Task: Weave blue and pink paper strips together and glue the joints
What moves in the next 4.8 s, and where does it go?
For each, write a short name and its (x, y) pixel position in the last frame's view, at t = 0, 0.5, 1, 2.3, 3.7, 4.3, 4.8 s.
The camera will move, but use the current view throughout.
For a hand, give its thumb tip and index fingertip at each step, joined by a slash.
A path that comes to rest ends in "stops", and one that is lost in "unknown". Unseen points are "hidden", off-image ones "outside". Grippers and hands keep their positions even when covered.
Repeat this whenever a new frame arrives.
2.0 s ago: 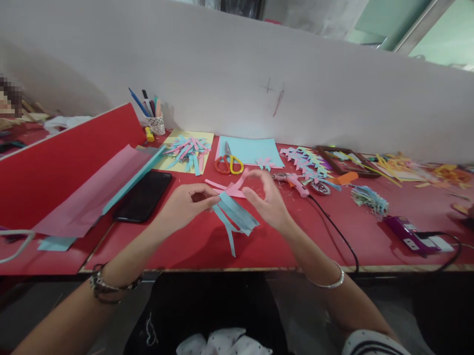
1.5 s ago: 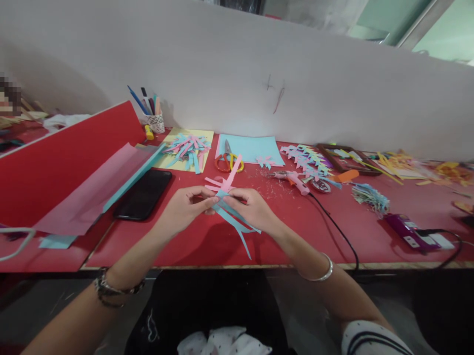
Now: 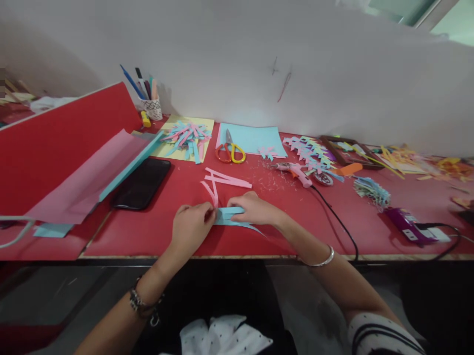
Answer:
left hand: (212, 210)/(209, 218) (209, 211)/(210, 214) (211, 212)/(212, 213) (208, 224)/(210, 224) (213, 226)/(212, 224) (210, 223)/(212, 221) (210, 222)/(212, 223)
right hand: (232, 218)/(229, 216) (245, 200)/(241, 185) (220, 244)/(228, 211) (250, 223)/(239, 217) (254, 217)/(256, 207) (230, 225)/(232, 223) (240, 220)/(238, 216)

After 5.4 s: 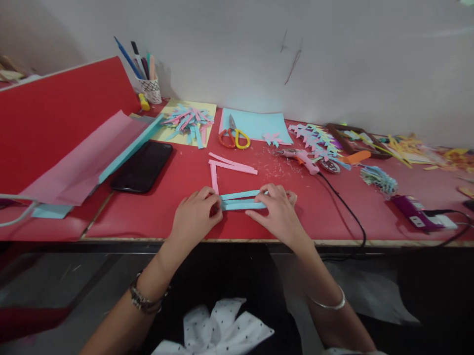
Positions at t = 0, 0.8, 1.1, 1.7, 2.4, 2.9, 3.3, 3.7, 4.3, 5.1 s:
woven bunch of blue paper strips with a pink strip: (234, 201) (235, 202) (235, 203) (229, 204) (230, 197) (230, 197) (231, 197) (227, 195) (220, 196) (221, 198)
left hand: (217, 207)/(217, 209) (216, 208)/(218, 208) (216, 208)/(217, 207) (220, 210)/(219, 204) (216, 198)/(216, 207) (215, 200)/(217, 205) (217, 198)/(216, 206) (216, 200)/(216, 206) (218, 198)/(214, 201) (215, 197)/(214, 200)
right hand: (248, 208)/(254, 206) (239, 214)/(241, 186) (236, 212)/(237, 182) (226, 210)/(218, 186) (255, 203)/(252, 197) (259, 195)/(253, 202) (245, 193)/(250, 190) (227, 199)/(223, 191) (224, 195)/(216, 177) (250, 193)/(245, 193)

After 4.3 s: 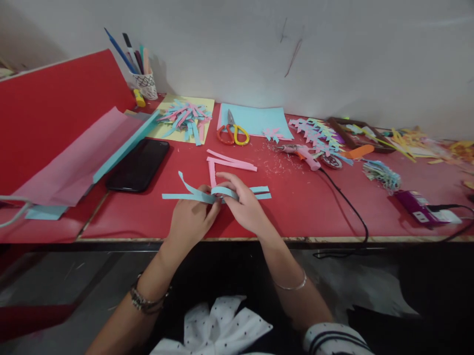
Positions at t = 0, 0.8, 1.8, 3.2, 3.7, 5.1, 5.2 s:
woven bunch of blue paper strips with a pink strip: (218, 194) (219, 195) (206, 192) (211, 192) stops
folded pink paper strip: (231, 164) (231, 164) (231, 164) (230, 163) (247, 161) (230, 219) (231, 221)
left hand: (216, 196)/(213, 199) (213, 195)/(213, 198) (214, 195)/(212, 200) (211, 192)/(206, 206) stops
right hand: (222, 194)/(214, 175) (250, 190)/(244, 191) (223, 196)/(205, 187) (251, 170)/(246, 170) (259, 161)/(261, 162) (228, 213)/(219, 214) (229, 213)/(219, 214)

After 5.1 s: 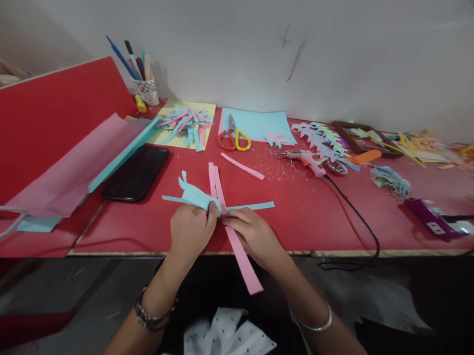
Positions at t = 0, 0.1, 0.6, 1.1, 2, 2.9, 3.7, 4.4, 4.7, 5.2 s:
woven bunch of blue paper strips with a pink strip: (210, 202) (210, 202) (228, 202) (236, 209) (234, 210) (233, 206) (224, 203) (226, 208) (227, 209) (231, 208)
folded pink paper strip: (230, 232) (231, 234) (225, 246) stops
left hand: (209, 204)/(205, 212) (210, 204)/(206, 212) (224, 212)/(217, 216) (216, 216)/(215, 219) (220, 220)/(213, 218) (215, 207)/(210, 215) (213, 206)/(209, 213) (209, 203)/(207, 213) stops
right hand: (228, 224)/(219, 225) (229, 225)/(219, 225) (227, 231)/(220, 232) (232, 234)/(219, 227) (247, 212)/(247, 214) (250, 204)/(244, 207) (221, 198)/(217, 208) (241, 210)/(235, 210) (238, 199)/(232, 205) (261, 193)/(253, 197)

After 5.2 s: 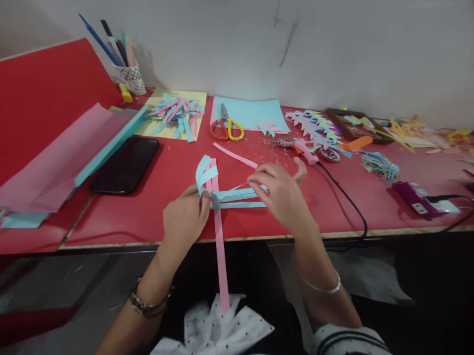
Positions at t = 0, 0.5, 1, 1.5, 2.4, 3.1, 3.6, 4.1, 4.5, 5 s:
woven bunch of blue paper strips with a pink strip: (225, 196) (224, 197) (214, 196) (212, 191) (211, 190) (210, 190) (211, 190) (216, 188) (229, 192) (232, 197)
folded pink paper strip: (219, 235) (219, 235) (223, 202) (215, 178) (216, 180) (213, 178) (214, 177) (214, 169) (215, 174) (215, 174)
left hand: (203, 193)/(202, 204) (202, 193)/(202, 206) (203, 193)/(202, 205) (204, 193)/(203, 202) (204, 193)/(204, 204) (204, 193)/(203, 202) (203, 194)/(203, 201) (214, 196)/(208, 203) (208, 217)/(209, 202) (205, 227)/(214, 207)
right hand: (254, 180)/(246, 185) (225, 249)/(213, 229) (218, 200)/(218, 208) (207, 181)/(212, 181) (217, 214)/(214, 208) (216, 209)/(214, 206) (218, 209)/(213, 207) (223, 211)/(215, 208) (225, 211)/(214, 207) (262, 189)/(262, 201)

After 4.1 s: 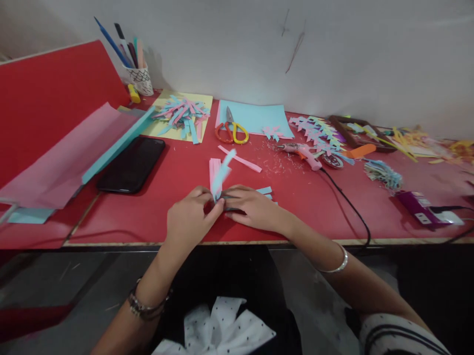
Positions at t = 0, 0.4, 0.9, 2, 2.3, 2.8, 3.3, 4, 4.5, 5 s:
woven bunch of blue paper strips with a pink strip: (220, 190) (232, 195) (236, 200) (236, 200) (235, 200) (234, 200) (236, 199) (235, 196) (235, 193) (230, 193)
left hand: (217, 198)/(211, 205) (211, 220)/(212, 204) (208, 229)/(217, 209) (226, 218)/(220, 209) (224, 215)/(219, 209) (231, 215)/(218, 210) (225, 204)/(220, 207) (221, 202)/(219, 205) (222, 202)/(220, 204) (227, 200)/(219, 205)
right hand: (226, 214)/(218, 211) (228, 214)/(217, 210) (267, 194)/(266, 206) (247, 212)/(243, 202) (251, 211)/(241, 199) (253, 198)/(242, 198) (242, 198)/(228, 183) (253, 201)/(248, 198) (248, 187)/(245, 190) (237, 183)/(235, 195)

